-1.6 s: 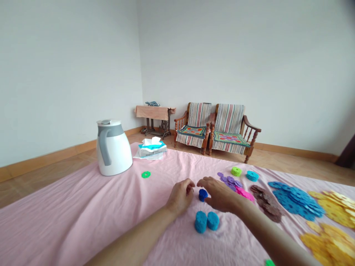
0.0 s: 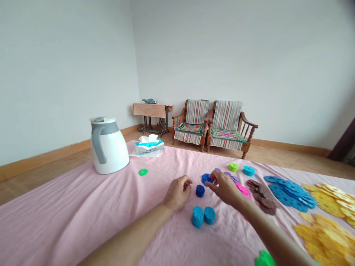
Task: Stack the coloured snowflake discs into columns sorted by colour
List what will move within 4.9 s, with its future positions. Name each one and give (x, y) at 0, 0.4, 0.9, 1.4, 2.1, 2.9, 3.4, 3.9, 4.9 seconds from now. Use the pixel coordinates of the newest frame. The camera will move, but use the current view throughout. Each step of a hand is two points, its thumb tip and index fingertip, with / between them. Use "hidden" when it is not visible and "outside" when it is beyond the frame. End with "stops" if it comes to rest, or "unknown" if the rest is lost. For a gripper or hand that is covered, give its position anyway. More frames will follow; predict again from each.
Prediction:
dark blue snowflake disc: (209, 180) (201, 186) (200, 188) (200, 188) (200, 188) hidden hidden hidden hidden
dark blue snowflake disc: hidden hidden hidden hidden (207, 183) (203, 185) (200, 188) stops
right hand: (208, 182)/(209, 181) (202, 191)/(197, 186) (202, 196)/(194, 186) (202, 199)/(194, 188) (208, 187)/(206, 185) (204, 182)/(205, 186) (207, 180)/(207, 184) (214, 192)/(217, 200) (212, 181)/(213, 179)

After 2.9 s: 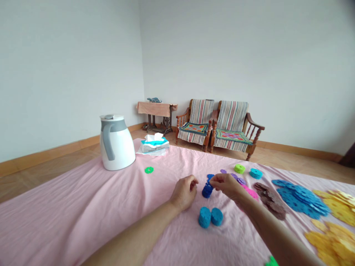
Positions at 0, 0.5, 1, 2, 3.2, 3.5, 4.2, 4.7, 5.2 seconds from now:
dark blue snowflake disc: hidden hidden hidden (219, 181) (216, 185) (209, 187) stops
left hand: (194, 188)/(199, 185) (194, 188)/(199, 185) (193, 186)/(198, 185) (194, 186)/(198, 185) (194, 187)/(199, 185) (194, 187)/(199, 185) (206, 192)/(205, 189) (205, 191)/(205, 189) (203, 184)/(202, 187)
right hand: (210, 182)/(211, 187) (213, 181)/(213, 184) (221, 193)/(224, 201) (218, 182)/(219, 179) (217, 181)/(216, 186) (208, 182)/(210, 186) (220, 201)/(213, 203) (220, 197)/(212, 199) (216, 187)/(217, 184)

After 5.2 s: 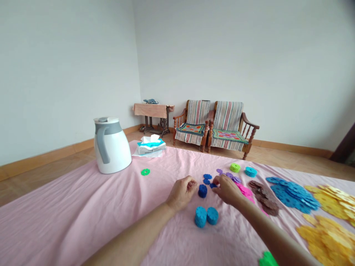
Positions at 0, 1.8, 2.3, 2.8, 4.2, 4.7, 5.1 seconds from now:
dark blue snowflake disc: (207, 177) hidden (206, 181) (203, 186) hidden hidden hidden
left hand: (199, 184)/(198, 187) (193, 187)/(197, 186) (193, 187)/(197, 187) (193, 187)/(197, 187) (190, 189)/(197, 187) (190, 189)/(197, 187) (196, 205)/(197, 199)

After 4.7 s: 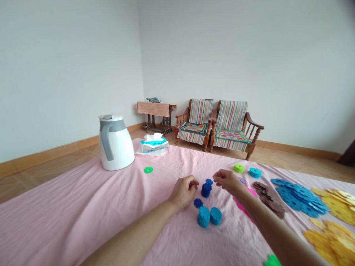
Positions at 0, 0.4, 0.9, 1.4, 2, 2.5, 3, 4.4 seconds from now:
dark blue snowflake disc: (198, 202) (199, 203) (197, 198) (194, 189) (206, 181) (206, 185) stops
left hand: (193, 188)/(200, 186) (198, 204)/(200, 198) (199, 201)/(203, 201) (195, 185)/(195, 189) (205, 178)/(204, 179) (198, 179)/(200, 180) (205, 191)/(210, 180) (208, 192)/(212, 180)
right hand: (210, 176)/(211, 176) (208, 181)/(207, 176) (212, 177)/(212, 174) (207, 178)/(207, 175) (222, 199)/(222, 204) (224, 196)/(216, 193) (220, 199)/(212, 184) (219, 200)/(209, 187)

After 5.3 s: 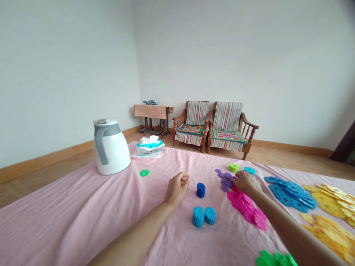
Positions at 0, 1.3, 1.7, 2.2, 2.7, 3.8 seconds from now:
purple snowflake disc: (234, 178) (211, 181) (211, 181) (211, 181) hidden hidden
purple snowflake disc: hidden hidden (224, 185) (216, 174) (210, 180) (210, 180)
right hand: (233, 178)/(236, 178) (224, 181)/(226, 183) (221, 184)/(222, 181) (212, 178)/(213, 174) (215, 183)/(206, 171) (226, 179)/(217, 174)

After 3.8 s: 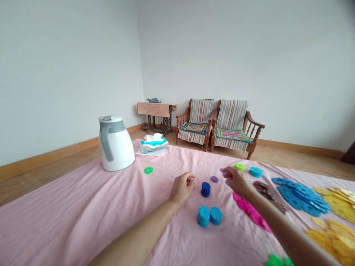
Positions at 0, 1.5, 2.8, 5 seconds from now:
purple snowflake disc: (222, 171) (215, 178) (215, 178) hidden
right hand: (231, 179)/(222, 173) (216, 177)/(218, 174) (219, 175)/(219, 172) (230, 177)/(230, 172)

